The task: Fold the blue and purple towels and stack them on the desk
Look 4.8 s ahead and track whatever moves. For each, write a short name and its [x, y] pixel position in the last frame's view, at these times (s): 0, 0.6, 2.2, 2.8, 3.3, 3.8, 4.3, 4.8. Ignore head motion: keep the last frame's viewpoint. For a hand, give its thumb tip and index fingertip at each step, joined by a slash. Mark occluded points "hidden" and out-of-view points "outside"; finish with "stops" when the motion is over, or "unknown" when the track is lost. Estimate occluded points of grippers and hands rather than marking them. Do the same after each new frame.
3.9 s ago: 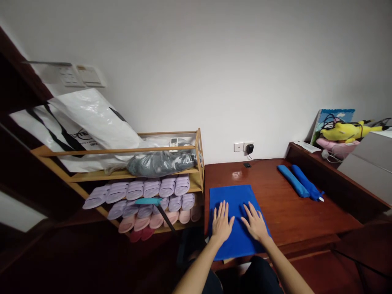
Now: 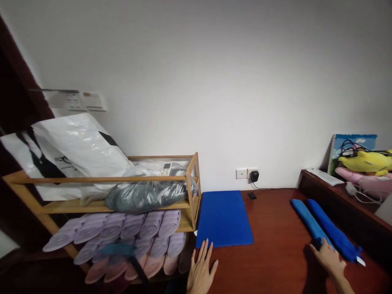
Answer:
light blue towel: [311, 223] [292, 267] outside outside outside outside outside outside
left hand: [214, 261]/[212, 242] [215, 261]/[213, 243] outside outside outside outside outside outside
right hand: [313, 241]/[322, 239] outside outside outside unknown

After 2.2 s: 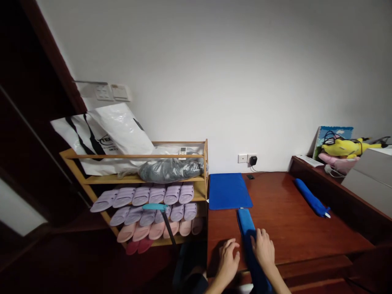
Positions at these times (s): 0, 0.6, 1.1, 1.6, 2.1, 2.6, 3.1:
left hand: [235, 254]/[240, 246] [248, 250]/[248, 233] [243, 258]/[242, 240] [243, 258]/[239, 245] [232, 260]/[232, 244] [243, 252]/[239, 233] [236, 253]/[235, 240]

